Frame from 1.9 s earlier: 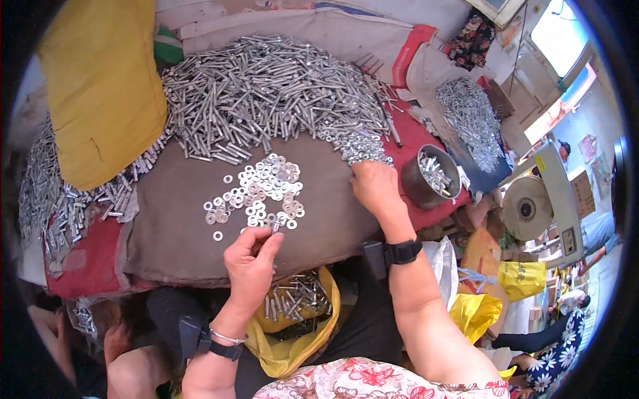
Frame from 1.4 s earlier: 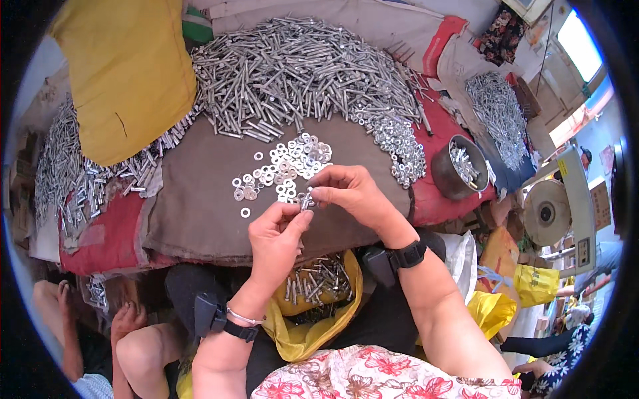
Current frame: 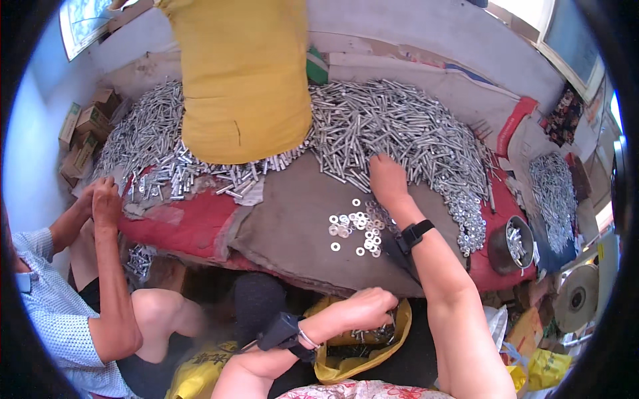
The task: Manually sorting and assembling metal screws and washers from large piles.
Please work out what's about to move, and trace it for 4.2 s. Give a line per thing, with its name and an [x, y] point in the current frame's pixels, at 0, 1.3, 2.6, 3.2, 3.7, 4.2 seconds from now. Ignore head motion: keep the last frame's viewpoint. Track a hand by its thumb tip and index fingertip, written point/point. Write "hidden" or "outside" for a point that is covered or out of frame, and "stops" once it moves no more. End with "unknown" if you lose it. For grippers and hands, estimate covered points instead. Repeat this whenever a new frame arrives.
silver anchor bolt: hidden [390, 248] [373, 247] [349, 235] [357, 235] [382, 244]
left hand: [388, 318]/[385, 310] [385, 254]/[384, 250] [377, 251]/[375, 253] [352, 232]/[350, 237] [361, 240]/[359, 241] [380, 253]/[377, 255]
right hand: [375, 169]/[374, 166] [399, 243]/[396, 236] [385, 224]/[386, 219] [378, 233]/[372, 219] [375, 219]/[375, 217] [390, 242]/[387, 236]

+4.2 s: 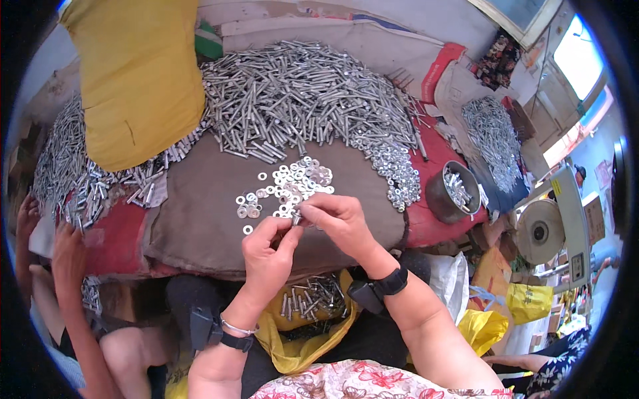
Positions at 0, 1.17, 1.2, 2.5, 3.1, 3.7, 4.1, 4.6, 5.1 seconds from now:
silver anchor bolt: [297, 218] [305, 228] [305, 228] [301, 223] [304, 227] [310, 228] [325, 242] hidden hidden
left hand: [298, 229]/[294, 232] [305, 238]/[302, 240] [306, 238]/[302, 240] [304, 233]/[299, 235] [307, 239]/[303, 239] [310, 241]/[305, 240] [319, 254]/[318, 251] [322, 275]/[322, 270] [327, 277]/[320, 268]
right hand: [304, 214]/[300, 209] [371, 156]/[370, 156] [370, 156]/[369, 157] [309, 211]/[310, 211] [312, 222]/[309, 217] [304, 213]/[306, 219] [297, 215]/[293, 207] [279, 142]/[282, 138] [275, 123]/[274, 119]

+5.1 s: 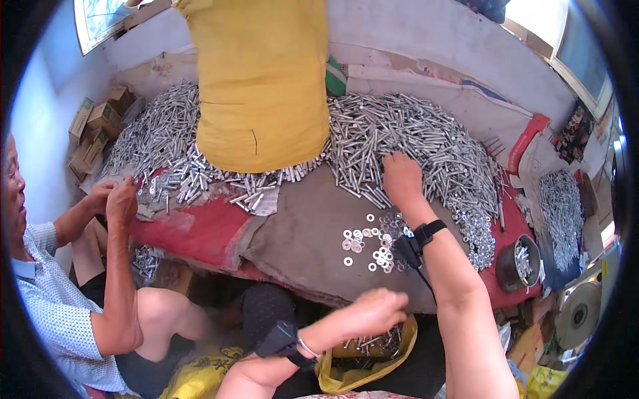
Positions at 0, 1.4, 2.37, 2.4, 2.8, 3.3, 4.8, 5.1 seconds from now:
silver anchor bolt: hidden [378, 265] [381, 255] [382, 254] [376, 253] [377, 253] [394, 270] [400, 269]
left hand: [403, 317]/[398, 308] [373, 251]/[372, 256] [384, 262]/[381, 263] [385, 262]/[382, 264] [380, 259]/[376, 263] [380, 262]/[376, 265] [394, 278]/[392, 276] [398, 278]/[396, 277]
right hand: [390, 170]/[390, 166] [383, 280]/[391, 281] [392, 244]/[392, 239] [392, 250]/[392, 243] [390, 241]/[386, 230] [386, 249]/[386, 244] [449, 233]/[452, 231] [410, 257]/[410, 254]

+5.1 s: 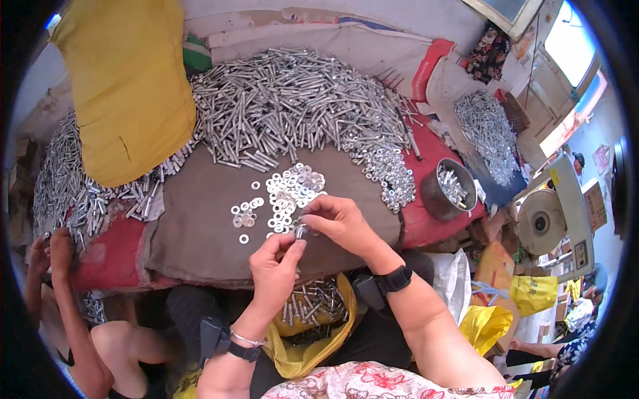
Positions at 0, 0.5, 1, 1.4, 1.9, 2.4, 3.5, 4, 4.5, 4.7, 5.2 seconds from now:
silver anchor bolt: [300, 232] [303, 238] [330, 259] [307, 256] hidden hidden hidden hidden hidden hidden hidden
silver anchor bolt: hidden hidden hidden hidden hidden [292, 198] [285, 235] [303, 243] [305, 231] [301, 233] [265, 223]
left hand: [301, 243]/[299, 242] [304, 248]/[300, 248] [325, 268]/[320, 265] [305, 265]/[300, 263] [310, 266]/[301, 261] [160, 190]/[154, 187] [273, 226]/[276, 232] [302, 243]/[305, 249] [305, 238]/[306, 243] [303, 238]/[304, 241] [271, 230]/[272, 234]
right hand: [308, 216]/[308, 213] [308, 230]/[307, 227] [291, 218]/[285, 216] [285, 193]/[284, 187] [263, 168]/[260, 162] [296, 223]/[290, 201] [298, 255]/[302, 250] [325, 203]/[323, 199] [311, 216]/[309, 212] [308, 226]/[303, 218] [285, 221]/[271, 210]

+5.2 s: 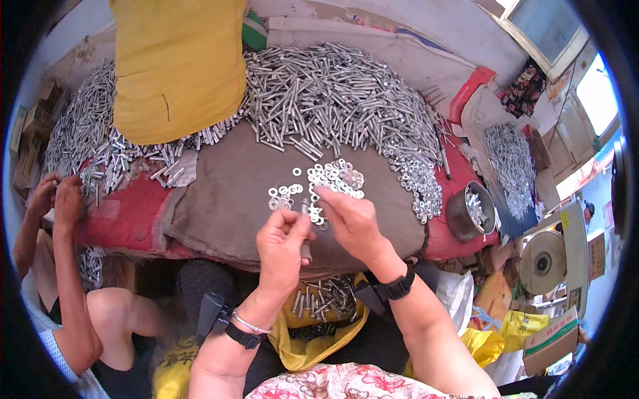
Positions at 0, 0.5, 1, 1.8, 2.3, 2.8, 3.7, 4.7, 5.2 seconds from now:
silver anchor bolt: [305, 209] [301, 208] [328, 219] [337, 227] [331, 225] [340, 231] hidden hidden hidden
left hand: [310, 217]/[309, 222] [304, 215]/[301, 220] [326, 228]/[322, 231] [335, 237]/[334, 238] [331, 233]/[328, 234] [338, 239]/[334, 240] [311, 232]/[308, 233] [219, 137]/[209, 139] [305, 185]/[304, 188]
right hand: [324, 211]/[315, 198] [310, 192]/[309, 186] [339, 218]/[337, 207] [388, 174]/[390, 171] [366, 185]/[370, 184] [347, 221]/[345, 216] [317, 187]/[320, 178] [331, 219]/[333, 214] [360, 210]/[361, 200]

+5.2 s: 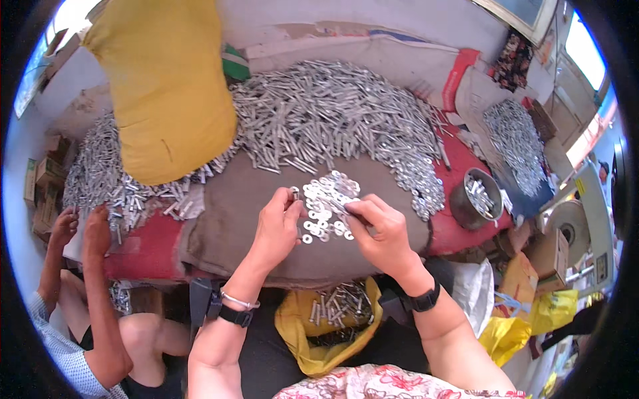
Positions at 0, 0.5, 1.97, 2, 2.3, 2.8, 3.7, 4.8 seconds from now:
silver anchor bolt: [337, 202] [347, 240] [337, 244] [337, 244] [334, 236] [326, 238] [352, 260] [334, 243]
left hand: [300, 202]/[300, 205] [338, 249]/[337, 243] [341, 248]/[339, 255] [341, 248]/[339, 256] [337, 244]/[336, 247] [331, 244]/[329, 248] [355, 269]/[350, 264] [340, 252]/[336, 254]
right hand: [353, 219]/[351, 209] [376, 242]/[369, 239] [347, 242]/[337, 231] [347, 244]/[336, 233] [343, 219]/[335, 201] [326, 222]/[316, 206] [289, 239]/[278, 225] [332, 191]/[321, 183]

